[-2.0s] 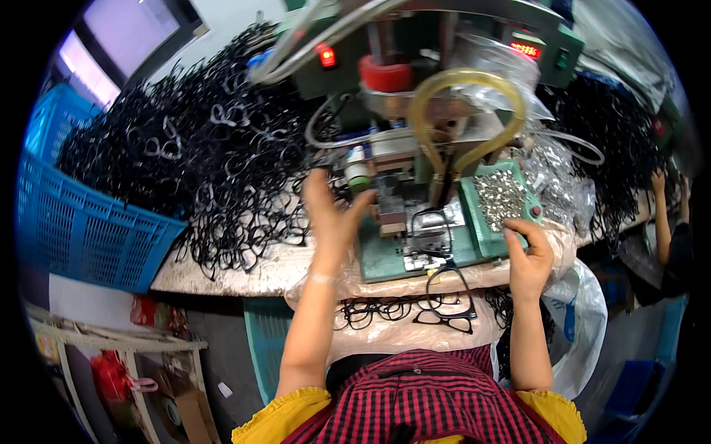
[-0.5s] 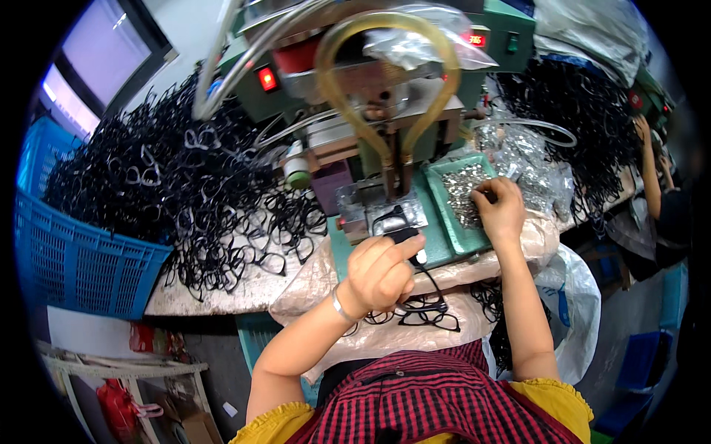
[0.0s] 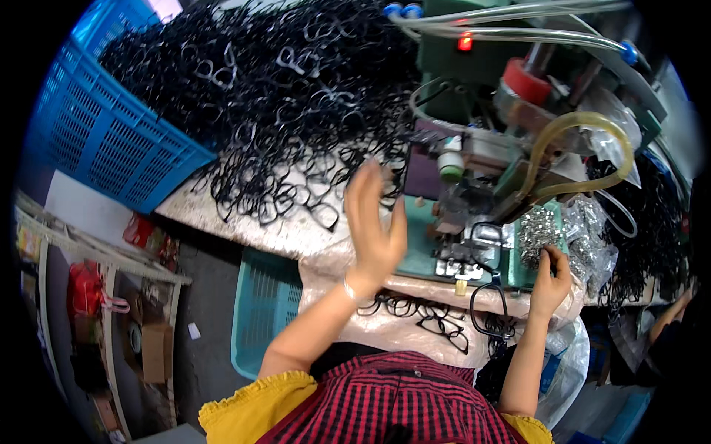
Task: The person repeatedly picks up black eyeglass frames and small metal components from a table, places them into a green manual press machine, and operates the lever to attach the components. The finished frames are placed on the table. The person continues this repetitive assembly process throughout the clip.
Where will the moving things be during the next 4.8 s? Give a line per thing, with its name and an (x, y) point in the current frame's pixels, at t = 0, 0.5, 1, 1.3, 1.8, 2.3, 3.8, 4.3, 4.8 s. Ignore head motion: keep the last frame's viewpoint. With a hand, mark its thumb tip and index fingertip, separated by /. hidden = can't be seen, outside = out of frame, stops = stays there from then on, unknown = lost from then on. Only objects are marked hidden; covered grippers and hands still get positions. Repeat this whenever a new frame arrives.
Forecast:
black eyeglass frame: hidden hidden hidden (303, 201) (452, 290) (474, 278) (473, 275) hidden hidden
black eyeglass frame: hidden hidden hidden hidden hidden hidden hidden (295, 136) (492, 276)
left hand: (409, 204)/(394, 174) (408, 176)/(398, 147) (363, 168)/(361, 160) (302, 197)/(303, 190) (457, 277)/(465, 271) (463, 287)/(479, 278) (319, 158)/(307, 142) (288, 130)/(294, 141) (464, 282)/(482, 283)
right hand: (546, 252)/(547, 246) (549, 257)/(551, 250) (525, 228)/(531, 217) (504, 218)/(526, 194) (520, 237)/(528, 219) (523, 233)/(527, 226) (505, 219)/(526, 197) (503, 262)/(521, 216) (546, 234)/(550, 233)

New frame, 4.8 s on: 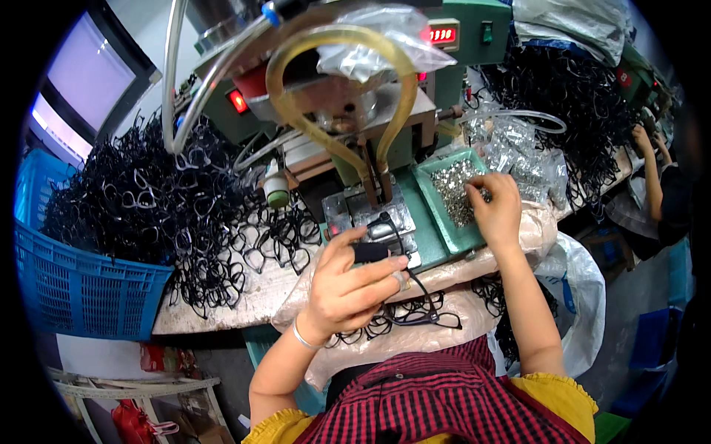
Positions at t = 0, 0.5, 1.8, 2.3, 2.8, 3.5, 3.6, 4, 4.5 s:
black eyeglass frame: hidden hidden (295, 260) (353, 288) (400, 269) stops
black eyeglass frame: hidden hidden hidden hidden hidden hidden hidden (249, 227) (279, 255)
left hand: (385, 284)/(397, 279) (387, 314)/(379, 301) (286, 249)/(299, 250) (331, 251)/(347, 252) (408, 251)/(422, 261) (266, 255)/(268, 241) (276, 244)/(277, 232) (233, 209)/(247, 206) (261, 245)/(276, 246)
right hand: (472, 189)/(476, 185) (469, 183)/(470, 178) (398, 210)/(408, 180) (425, 230)/(419, 198) (465, 194)/(469, 191) (454, 188)/(451, 178) (447, 189)/(445, 181) (509, 234)/(507, 227) (402, 204)/(414, 176)

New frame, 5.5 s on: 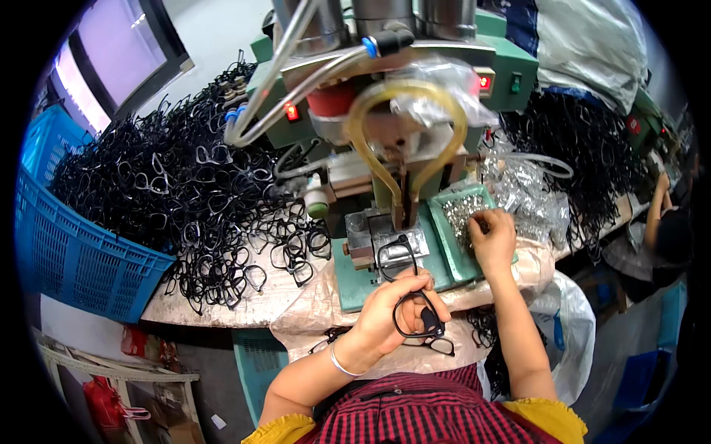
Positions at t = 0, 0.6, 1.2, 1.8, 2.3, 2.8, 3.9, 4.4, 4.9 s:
black eyeglass frame: hidden hidden hidden (281, 246) (402, 291) (408, 290) (405, 291) (405, 291) hidden
black eyeglass frame: hidden hidden hidden hidden hidden hidden hidden (269, 230) (408, 288)
left hand: (416, 270)/(426, 278) (234, 289)/(234, 287) (282, 254)/(283, 248) (265, 251)/(267, 244) (391, 297)/(393, 297) (390, 324)/(403, 313) (257, 222)/(256, 236) (270, 226)/(266, 237) (394, 305)/(407, 297)
right hand: (474, 220)/(476, 219) (499, 225)/(497, 219) (508, 264)/(508, 257) (416, 231)/(429, 199) (451, 232)/(451, 215) (466, 223)/(466, 215) (480, 253)/(479, 245) (405, 234)/(415, 202) (466, 233)/(472, 224)

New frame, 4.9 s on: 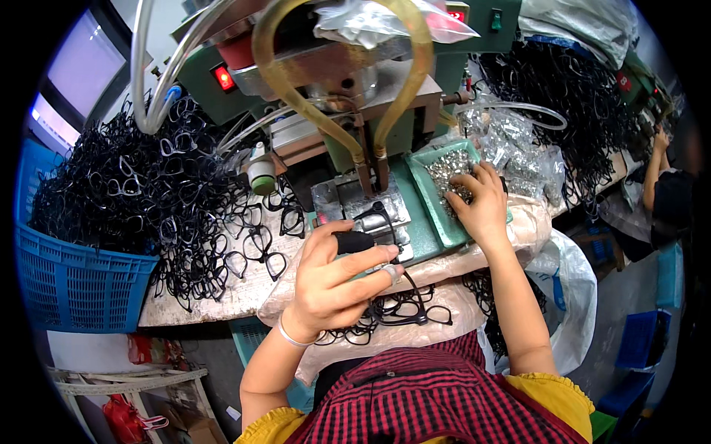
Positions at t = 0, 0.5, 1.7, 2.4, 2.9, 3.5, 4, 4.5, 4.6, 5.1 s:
black eyeglass frame: hidden hidden (257, 245) (249, 293) (235, 190) (383, 265) (379, 276) stops
left hand: (376, 284)/(388, 275) (297, 300)/(293, 283) (231, 236)/(232, 235) (217, 314)/(240, 278) (204, 212)/(212, 192) (384, 284)/(393, 272) (179, 287)/(174, 274) (214, 237)/(207, 226) (208, 242)/(204, 236) (204, 244)/(204, 233)
right hand: (453, 194)/(458, 184) (482, 184)/(478, 177) (393, 198)/(399, 170) (380, 205)/(393, 168) (382, 205)/(396, 165) (450, 195)/(450, 185) (467, 174)/(462, 164) (448, 169)/(448, 163) (464, 180)/(465, 174) (403, 192)/(406, 170)

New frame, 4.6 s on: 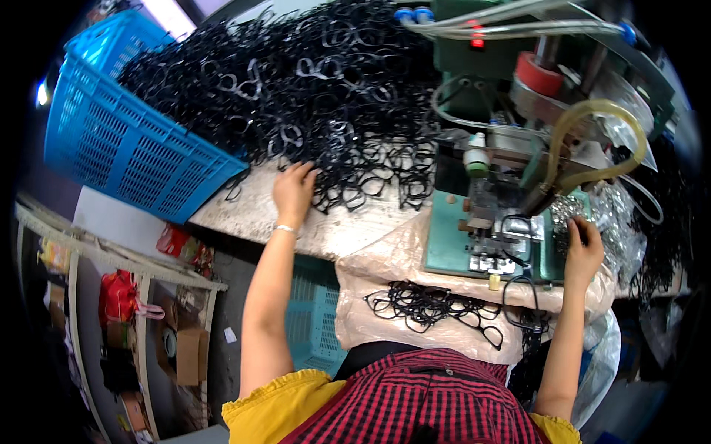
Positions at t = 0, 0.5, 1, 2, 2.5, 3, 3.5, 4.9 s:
black eyeglass frame: hidden hidden (314, 122) (419, 205) (481, 260) (520, 275) (514, 270) hidden
left hand: (314, 171)/(312, 163) (310, 170)/(316, 160) (316, 143)/(321, 132) (527, 269)/(491, 238) (534, 323)/(518, 305) (510, 323)/(500, 304) (305, 200)/(303, 192) (489, 247)/(503, 243)
right hand: (574, 226)/(576, 222) (543, 212)/(552, 195) (535, 222)/(551, 182) (537, 231)/(555, 187) (576, 236)/(580, 235) (580, 219)/(581, 207) (566, 214)/(569, 205) (541, 229)/(557, 196)

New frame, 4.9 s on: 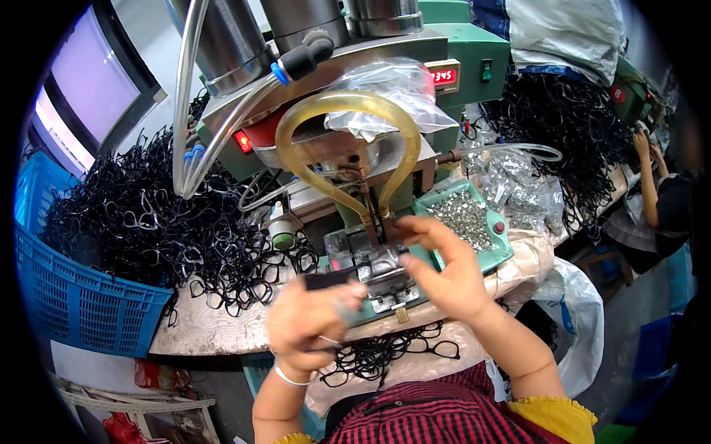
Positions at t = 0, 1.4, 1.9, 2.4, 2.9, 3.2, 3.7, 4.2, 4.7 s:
black eyeglass frame: (339, 305) (392, 315) (392, 315) (392, 315) hidden hidden hidden hidden hidden
black eyeglass frame: hidden hidden (250, 266) (325, 341) (395, 307) stops
left hand: (347, 307)/(354, 300) (221, 244)/(216, 230) (257, 258)/(255, 256) (303, 305)/(329, 308) (402, 287)/(416, 294) (355, 330)/(364, 327) (235, 236)/(225, 236) (264, 252)/(257, 250) (260, 286)/(259, 264)
right hand: (409, 256)/(412, 218) (486, 244)/(488, 236) (408, 240)/(407, 224) (398, 258)/(403, 215) (451, 234)/(452, 227) (472, 215)/(472, 208) (461, 226)/(461, 218) (429, 246)/(429, 223) (391, 249)/(401, 208)

